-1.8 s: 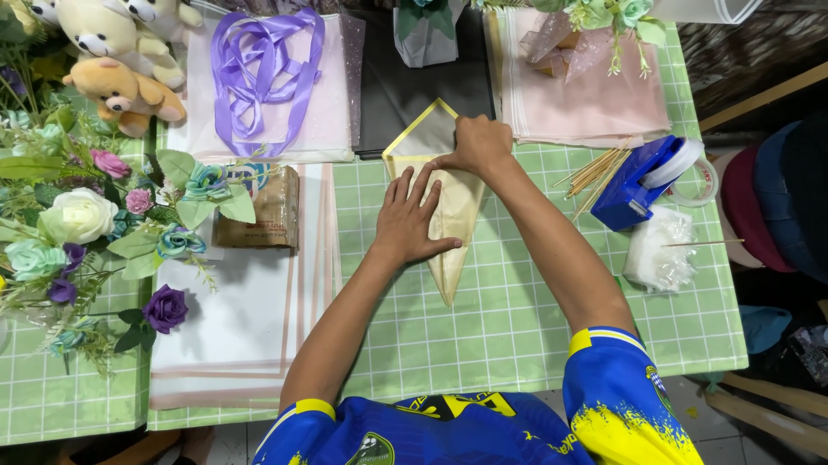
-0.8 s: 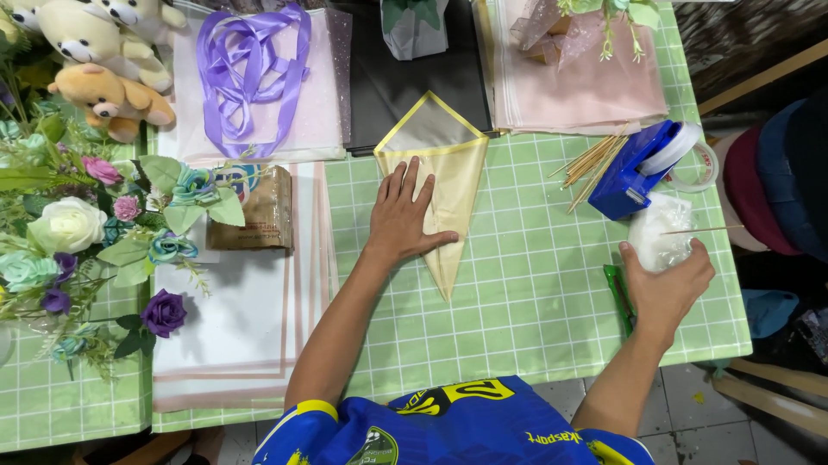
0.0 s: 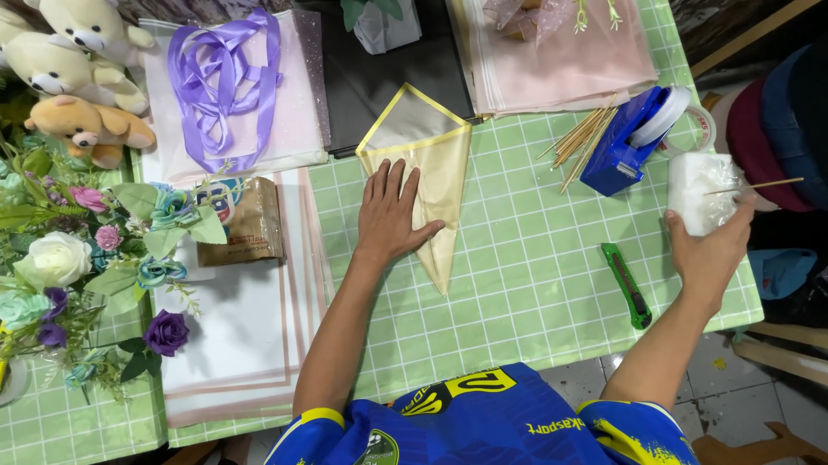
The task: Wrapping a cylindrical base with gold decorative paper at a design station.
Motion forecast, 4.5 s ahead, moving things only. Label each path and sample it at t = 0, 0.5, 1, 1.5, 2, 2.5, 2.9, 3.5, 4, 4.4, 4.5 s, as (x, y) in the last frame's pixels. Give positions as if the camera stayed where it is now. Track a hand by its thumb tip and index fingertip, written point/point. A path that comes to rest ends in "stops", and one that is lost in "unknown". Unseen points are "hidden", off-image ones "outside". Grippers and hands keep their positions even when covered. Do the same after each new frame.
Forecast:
right hand: (671, 213)/(753, 195) (622, 211)/(622, 207) (435, 197)/(427, 169) (430, 203)/(428, 171) (437, 195)/(434, 165) (615, 141)/(596, 154) (638, 158)/(636, 164) (639, 157)/(643, 157) (622, 171)/(638, 179) (616, 179)/(619, 182) (616, 179)/(618, 180)

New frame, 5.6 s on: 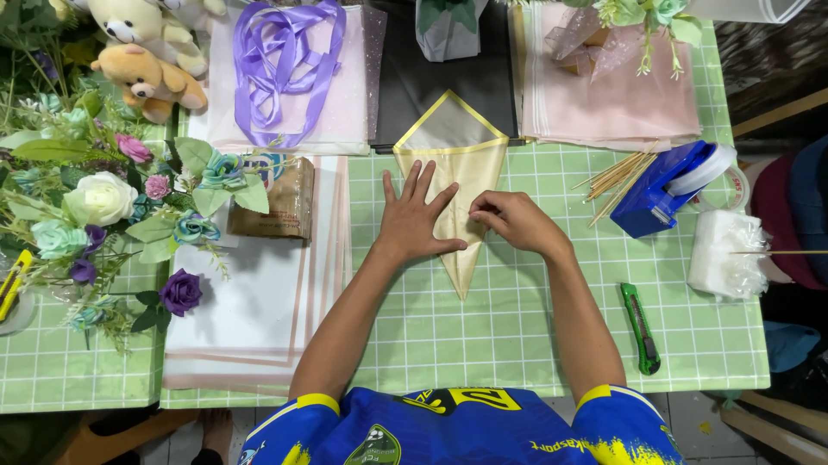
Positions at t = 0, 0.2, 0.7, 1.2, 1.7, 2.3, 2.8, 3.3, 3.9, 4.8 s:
right hand: (476, 214)/(473, 214) (461, 217)/(468, 222) (449, 225)/(459, 227) (451, 225)/(458, 226) (449, 223)/(457, 210) (447, 221)/(468, 199) (455, 225)/(468, 204) (461, 223)/(469, 205) (449, 226)/(455, 209) (468, 215)/(487, 182)

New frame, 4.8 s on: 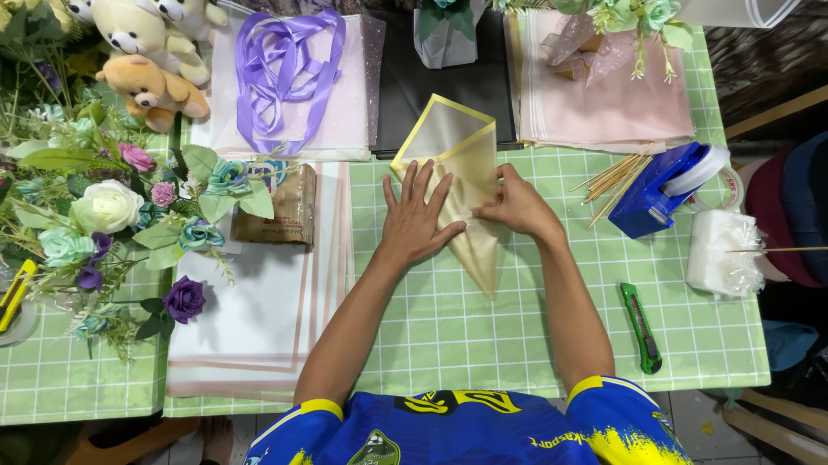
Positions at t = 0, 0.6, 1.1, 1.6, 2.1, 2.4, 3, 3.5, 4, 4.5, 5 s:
gold paper cone: (461, 181) (549, 145) (547, 140) (549, 144) (549, 144) (549, 144) (549, 144) (549, 144) (548, 142) (544, 148) (539, 123)
cardboard-wrapped foam base: (274, 204) (274, 204) (274, 204) (272, 205) (323, 190) (464, 209) (456, 187) (458, 188) (451, 175) stops
left hand: (467, 224)/(451, 177) (422, 186)/(432, 174) (428, 189)/(407, 213) (338, 186)/(279, 157) (356, 200)/(314, 159) (468, 218)/(438, 156) (423, 185)/(424, 159) (454, 216)/(432, 161) (448, 205)/(416, 152) (443, 207)/(416, 152) (442, 208)/(424, 159)
right hand: (469, 218)/(488, 186) (578, 172)/(602, 145) (521, 156)/(533, 149) (485, 178)/(492, 179) (485, 179)/(489, 179) (497, 168)/(484, 171) (467, 205)/(485, 160) (469, 215)/(485, 164) (568, 163)/(591, 147) (554, 194)/(592, 151) (547, 185)/(557, 168)

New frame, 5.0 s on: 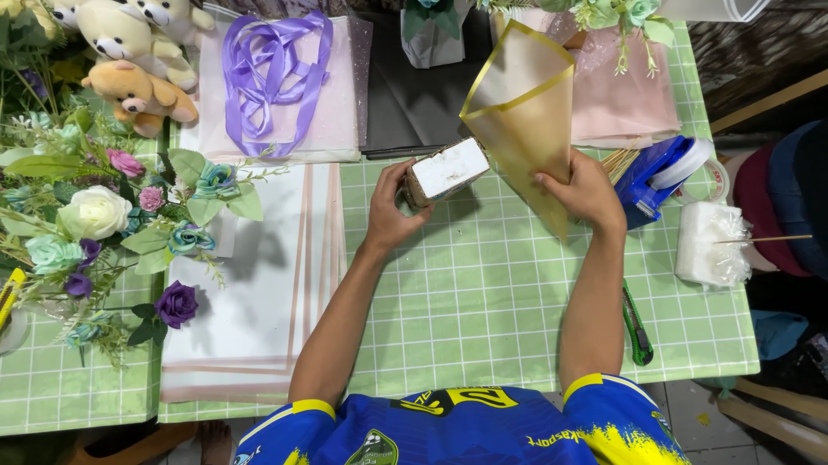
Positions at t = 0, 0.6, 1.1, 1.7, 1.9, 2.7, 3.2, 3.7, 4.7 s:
gold paper cone: (527, 120) (478, 111) (454, 109) (447, 104) (444, 97) (457, 119) (452, 108) (429, 102) (423, 137)
cardboard-wrapped foam base: (446, 174) (447, 176) (454, 183) (453, 180) (446, 177) (459, 185) (448, 178) (424, 176) (444, 231)
left hand: (433, 206)/(413, 158) (438, 210)/(419, 164) (455, 230)/(426, 183) (451, 220)/(425, 178) (449, 215)/(421, 171) (441, 215)/(417, 169) (431, 202)/(418, 188) (450, 214)/(401, 163) (432, 212)/(422, 163)
right hand: (537, 181)/(546, 164) (508, 185)/(508, 164) (485, 189)/(482, 164) (497, 178)/(487, 158) (500, 169)/(485, 151) (504, 174)/(496, 170) (497, 180)/(485, 174) (445, 220)/(442, 169) (445, 222)/(441, 178)

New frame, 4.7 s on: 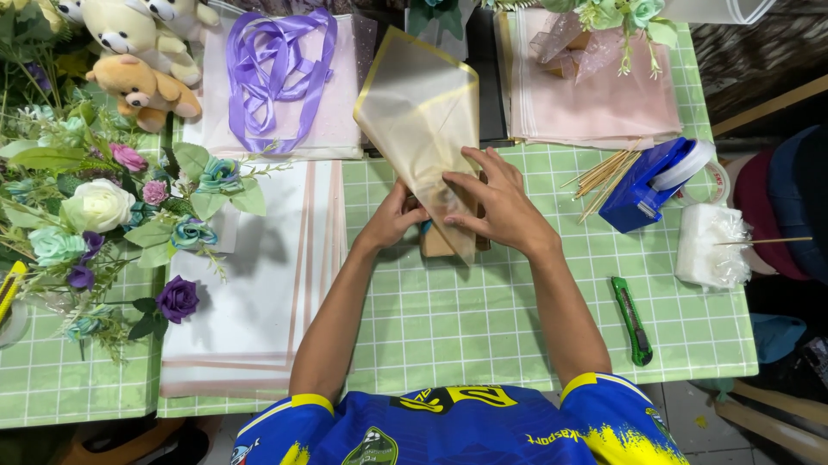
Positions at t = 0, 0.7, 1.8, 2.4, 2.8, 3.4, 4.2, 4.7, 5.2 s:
gold paper cone: (427, 136) (436, 169) (444, 157) (444, 149) stops
left hand: (434, 211)/(424, 162) (447, 227)/(426, 186) (441, 213)/(411, 182) (441, 203)/(426, 185) (439, 200)/(424, 182) (438, 205)/(427, 190) (458, 231)/(429, 188) (453, 238)/(433, 202) (454, 243)/(437, 209)
right hand: (447, 221)/(444, 177) (468, 213)/(470, 176) (459, 244)/(475, 210) (460, 239)/(473, 201) (456, 247)/(470, 200) stops

